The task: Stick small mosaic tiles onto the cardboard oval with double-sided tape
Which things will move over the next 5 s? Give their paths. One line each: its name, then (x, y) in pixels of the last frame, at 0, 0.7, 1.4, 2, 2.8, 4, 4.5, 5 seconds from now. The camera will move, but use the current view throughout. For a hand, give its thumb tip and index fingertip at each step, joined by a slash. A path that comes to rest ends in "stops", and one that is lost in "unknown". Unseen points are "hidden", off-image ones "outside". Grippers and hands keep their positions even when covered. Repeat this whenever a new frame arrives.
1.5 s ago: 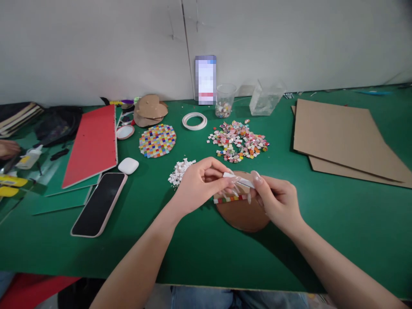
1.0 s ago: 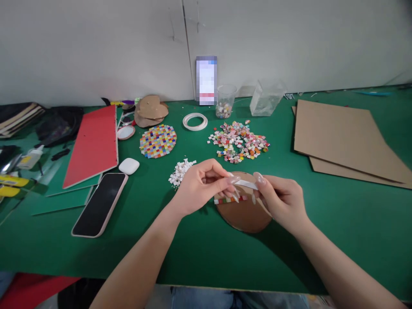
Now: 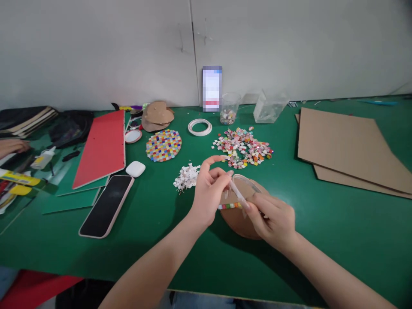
white double-sided tape roll: (239, 194) (248, 197) (255, 196) (258, 194) (271, 185) stops
left hand: (232, 170)/(225, 159) (247, 183)/(245, 172) (255, 191)/(247, 173) (239, 178)/(235, 198) (252, 202)/(253, 218) (249, 203)/(246, 216) (246, 203)/(242, 213) (244, 198)/(247, 213)
right hand: (245, 202)/(247, 220) (255, 183)/(266, 213) (249, 188)/(250, 215) (254, 188)/(250, 206) (253, 194)/(254, 211) (250, 196)/(249, 211) stops

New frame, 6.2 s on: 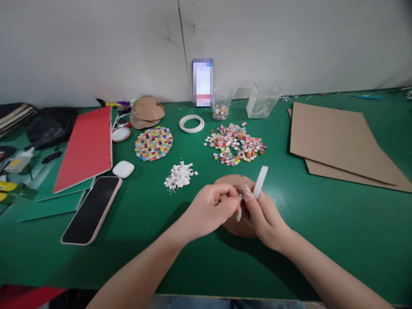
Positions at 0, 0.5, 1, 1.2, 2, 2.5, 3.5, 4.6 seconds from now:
white double-sided tape roll: (259, 185) (259, 184) (258, 185) (258, 186) (254, 187) (244, 192) (249, 191) (259, 185)
left hand: (237, 199)/(235, 212) (244, 198)/(237, 213) (247, 197)/(238, 213) (248, 195)/(239, 214) (247, 199)/(244, 216) (252, 198)/(240, 220) (243, 200)/(235, 213) (247, 204)/(241, 222)
right hand: (243, 190)/(242, 209) (249, 187)/(248, 210) (249, 188)/(248, 209) (251, 188)/(249, 210) (253, 191)/(251, 205) (250, 190)/(253, 203) (242, 182)/(250, 208) (249, 190)/(253, 216)

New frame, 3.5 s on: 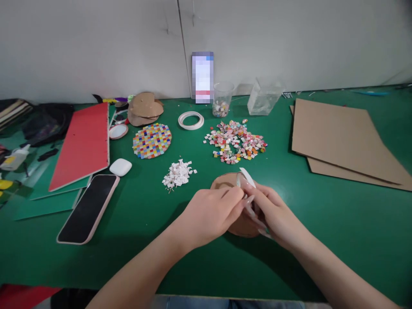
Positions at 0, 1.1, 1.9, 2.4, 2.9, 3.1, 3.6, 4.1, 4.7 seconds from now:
white double-sided tape roll: (250, 191) (260, 184) stops
left hand: (243, 200)/(234, 213) (248, 204)/(241, 223) (244, 205)/(239, 223) (245, 203)/(239, 220) (240, 205)/(237, 219) (241, 203)/(237, 220) (242, 203)/(239, 219) (241, 203)/(237, 220) (242, 204)/(240, 218)
right hand: (242, 181)/(250, 208) (250, 190)/(253, 216) (247, 192)/(258, 218) (247, 194)/(256, 217) (244, 197)/(260, 216) stops

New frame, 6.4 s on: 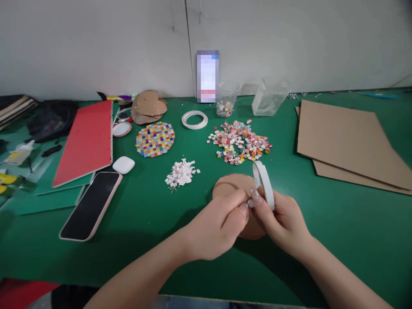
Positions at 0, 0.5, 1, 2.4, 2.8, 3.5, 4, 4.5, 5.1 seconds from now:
white double-sided tape roll: (263, 186) (264, 186) (265, 186) (263, 193) (263, 193) (258, 188) (255, 188) (257, 188) (256, 182)
small mosaic tile: (250, 203) (250, 204) (252, 203) hidden hidden hidden hidden hidden (224, 185)
left hand: (246, 204)/(242, 221) (247, 204)/(242, 220) (246, 192)/(243, 218) (247, 201)/(237, 219) (248, 201)/(241, 218) (238, 185)/(233, 209) (242, 193)/(234, 210) (239, 189)/(233, 208) (223, 171)/(227, 197)
right hand: (250, 196)/(263, 217) (251, 196)/(265, 218) (250, 195)/(255, 216) (253, 211)/(252, 228) (248, 210)/(253, 227) (251, 201)/(244, 214) (244, 200)/(239, 211) (243, 199)/(243, 211) (246, 189)/(242, 201)

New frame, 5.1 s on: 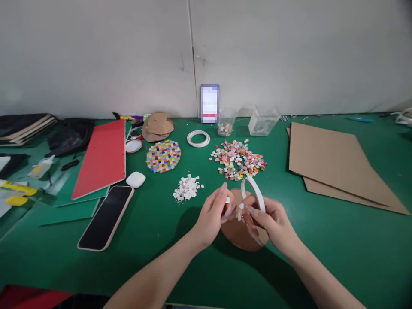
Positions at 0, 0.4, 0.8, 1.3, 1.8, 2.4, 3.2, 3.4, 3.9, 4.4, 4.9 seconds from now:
white double-sided tape roll: (253, 197) (219, 171) (205, 167) (207, 164) (208, 162) (282, 177) (358, 228) (358, 236) (356, 231) (318, 212) (305, 213)
small mosaic tile: (228, 200) hidden hidden hidden hidden hidden (269, 185) (263, 186) (277, 172) (274, 183) (262, 196)
left hand: (226, 188)/(230, 210) (186, 168)/(190, 194) (169, 183)/(165, 206) (181, 188)/(179, 208) (179, 186)/(180, 203) (212, 187)/(204, 202) (245, 191)/(235, 198) (265, 190)/(255, 189) (269, 174)/(263, 188) (261, 186)/(258, 201) (253, 192)/(253, 210)
right hand: (245, 203)/(243, 214) (207, 180)/(207, 189) (197, 178)/(197, 183) (190, 175)/(198, 178) (193, 167)/(208, 183) (263, 178)/(264, 195) (305, 194)/(299, 217) (304, 201)/(299, 224) (303, 195)/(295, 217) (270, 189)/(271, 210) (260, 195)/(265, 216)

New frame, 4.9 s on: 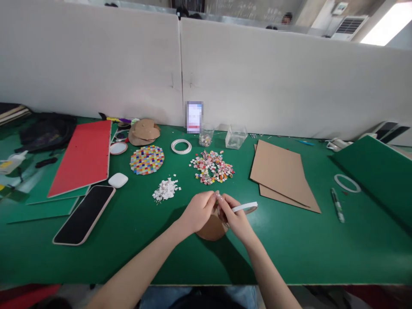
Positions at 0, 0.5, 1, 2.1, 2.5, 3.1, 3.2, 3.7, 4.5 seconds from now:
white double-sided tape roll: (245, 209) (245, 209) (235, 202) (232, 208) (229, 210) (232, 207) (227, 207) (221, 207) (238, 186)
small mosaic tile: (218, 196) hidden hidden hidden hidden hidden hidden hidden (213, 215)
left hand: (216, 194)/(215, 208) (204, 189)/(201, 203) (195, 195)/(194, 204) (197, 196)/(194, 202) (197, 196)/(194, 201) (197, 195)/(194, 201) (196, 196)/(194, 201) (196, 197)/(194, 201) (204, 177)/(205, 170)
right hand: (218, 196)/(222, 211) (218, 202)/(222, 217) (213, 208)/(210, 214) (215, 208)/(215, 213) (214, 212)/(214, 215) (214, 208)/(216, 214) (213, 212)/(214, 213) (213, 215)/(212, 214) (224, 181)/(221, 190)

